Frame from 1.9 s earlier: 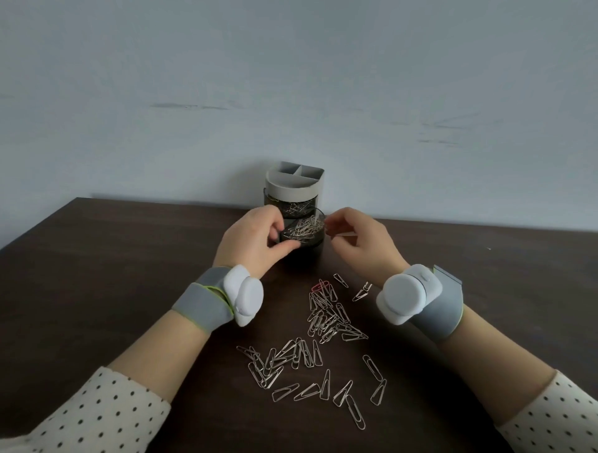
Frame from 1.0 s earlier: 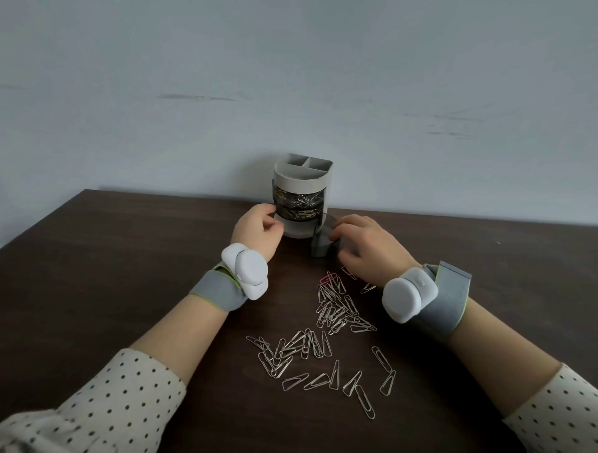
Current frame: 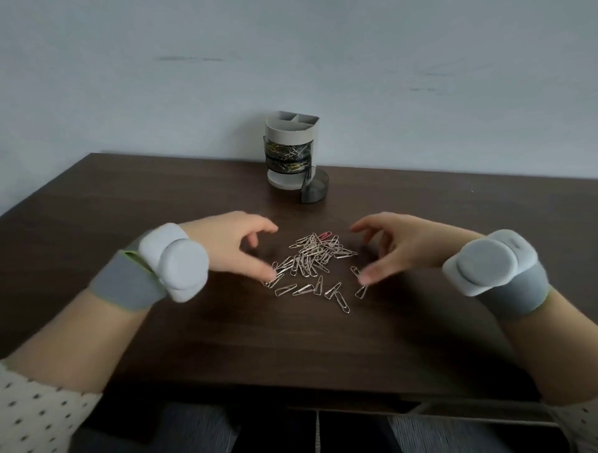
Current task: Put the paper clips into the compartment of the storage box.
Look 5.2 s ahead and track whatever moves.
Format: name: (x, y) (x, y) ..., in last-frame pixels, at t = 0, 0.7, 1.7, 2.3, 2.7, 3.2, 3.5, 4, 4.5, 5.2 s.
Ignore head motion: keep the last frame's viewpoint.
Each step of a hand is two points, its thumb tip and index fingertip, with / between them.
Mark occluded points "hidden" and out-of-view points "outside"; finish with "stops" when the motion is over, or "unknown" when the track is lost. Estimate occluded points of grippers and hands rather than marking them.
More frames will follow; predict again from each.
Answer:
gray storage box with swivel trays: (291, 152) (291, 152) (291, 152) (291, 152) (291, 152) (303, 151) (301, 153) (296, 149) stops
large bunch of paper clips with a red one: (313, 256) (316, 251) (321, 215) (317, 158) (314, 166) (281, 190) stops
left hand: (275, 275)/(284, 228) (304, 284)/(307, 220) (315, 220)/(321, 210) (318, 170)/(315, 172) (310, 167)/(312, 172) (303, 181)/(299, 178) (294, 189)/(290, 193) (295, 288)/(308, 219) (304, 295)/(319, 235) (310, 260)/(305, 245)
right hand: (356, 283)/(345, 235) (326, 287)/(315, 212) (318, 227)/(321, 230) (320, 170)/(312, 164) (330, 167)/(310, 169) (342, 181)/(326, 181) (327, 211)/(303, 217) (335, 263)/(321, 229) (325, 296)/(307, 230) (299, 272)/(298, 249)

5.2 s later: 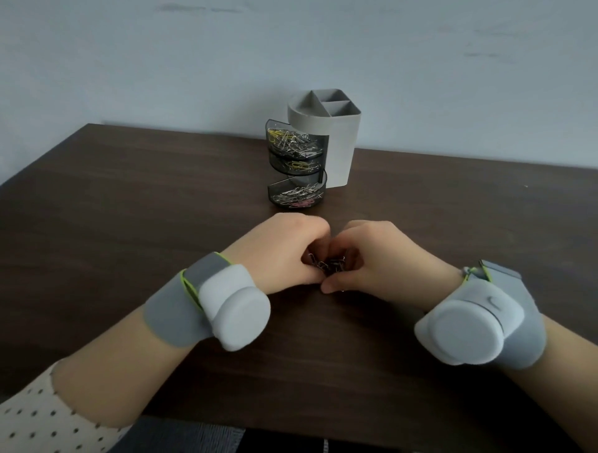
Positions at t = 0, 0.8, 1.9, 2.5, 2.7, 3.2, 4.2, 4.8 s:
bunch of silver paper clips: (328, 264) (312, 172) hidden hidden hidden hidden hidden hidden
small bunch of silver paper clips: hidden (315, 272) (315, 272) (315, 272) (315, 272) (333, 256) (327, 252) (303, 181)
left hand: (329, 274)/(323, 254) (318, 184)/(314, 173) (308, 286)/(340, 248) (326, 239)/(331, 225) (322, 258)/(335, 233) (329, 262)/(342, 238) (325, 253)/(325, 250) (295, 176)/(301, 174)
right hand: (315, 288)/(314, 258) (315, 178)/(307, 172) (365, 233)/(340, 234) (344, 203)/(325, 188) (361, 219)/(336, 219) (343, 272)/(326, 244) (327, 255)/(324, 251) (319, 168)/(302, 163)

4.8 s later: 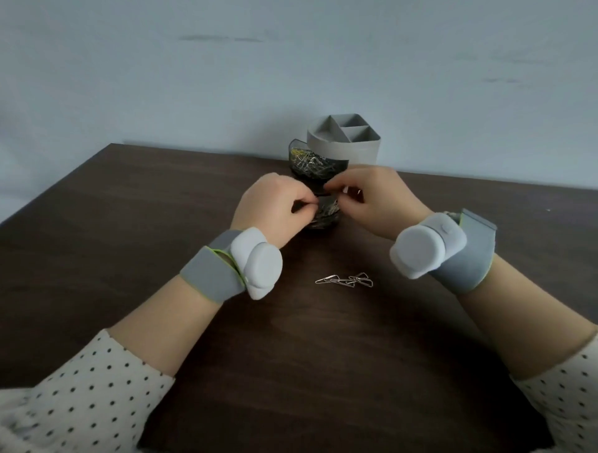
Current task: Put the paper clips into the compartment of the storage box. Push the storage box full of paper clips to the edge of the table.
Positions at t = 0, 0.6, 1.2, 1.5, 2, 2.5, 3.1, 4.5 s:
gray storage box with swivel trays: (338, 155) (338, 155) (338, 155) (338, 155) (338, 155) (338, 155) (338, 163) (389, 157)
few silver paper clips: (346, 280) (346, 285) (341, 284) (344, 277) (329, 218) (327, 212) hidden hidden
left hand: (315, 200)/(320, 198) (342, 282)/(348, 278) (341, 287)/(342, 282) (340, 280)/(345, 276) (326, 222)/(332, 217) (316, 209)/(321, 201) (294, 198)/(283, 182) (360, 197)/(357, 166)
right hand: (339, 192)/(322, 188) (351, 283)/(337, 269) (339, 289)/(343, 283) (336, 287)/(346, 276) (331, 222)/(328, 216) (347, 206)/(337, 190) (362, 200)/(366, 176) (389, 157)/(399, 140)

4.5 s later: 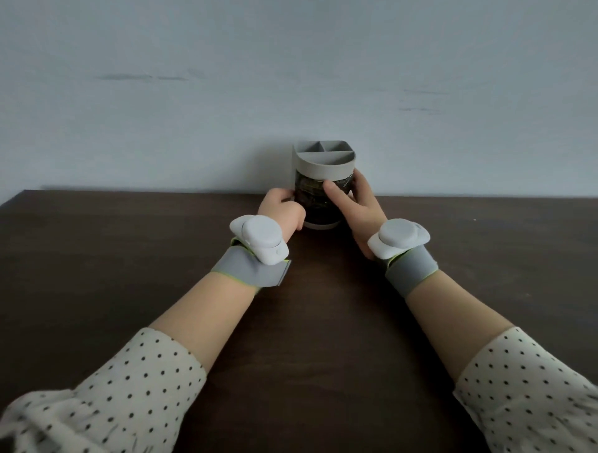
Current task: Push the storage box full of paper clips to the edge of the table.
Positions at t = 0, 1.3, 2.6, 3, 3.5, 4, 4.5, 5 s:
left hand: (299, 226)/(296, 195) (297, 207)/(292, 183) (314, 223)/(310, 190) (326, 215)/(316, 188) (325, 215)/(314, 188) (325, 209)/(314, 189) (342, 222)/(353, 188) (326, 218)/(336, 187)
right hand: (323, 184)/(332, 166) (332, 201)/(362, 174) (337, 196)/(373, 164) (356, 195)/(371, 166) (350, 199)/(367, 162) (355, 197)/(368, 157) (371, 197)/(382, 165) (352, 204)/(377, 171)

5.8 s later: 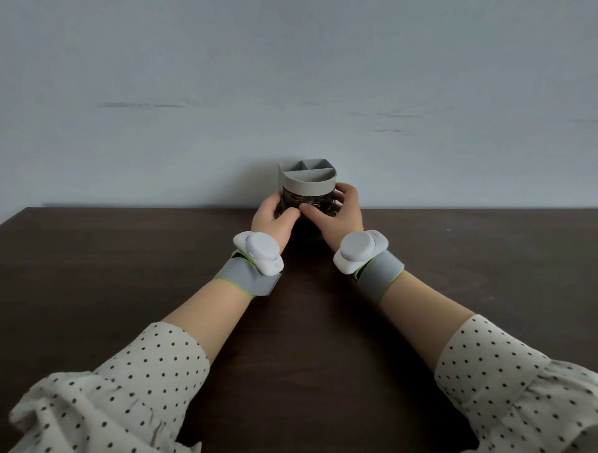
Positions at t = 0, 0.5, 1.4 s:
left hand: (296, 209)/(296, 194) (283, 206)/(285, 187) (286, 174)/(285, 189)
right hand: (301, 204)/(328, 184) (297, 218)/(328, 197) (319, 216)/(326, 205)

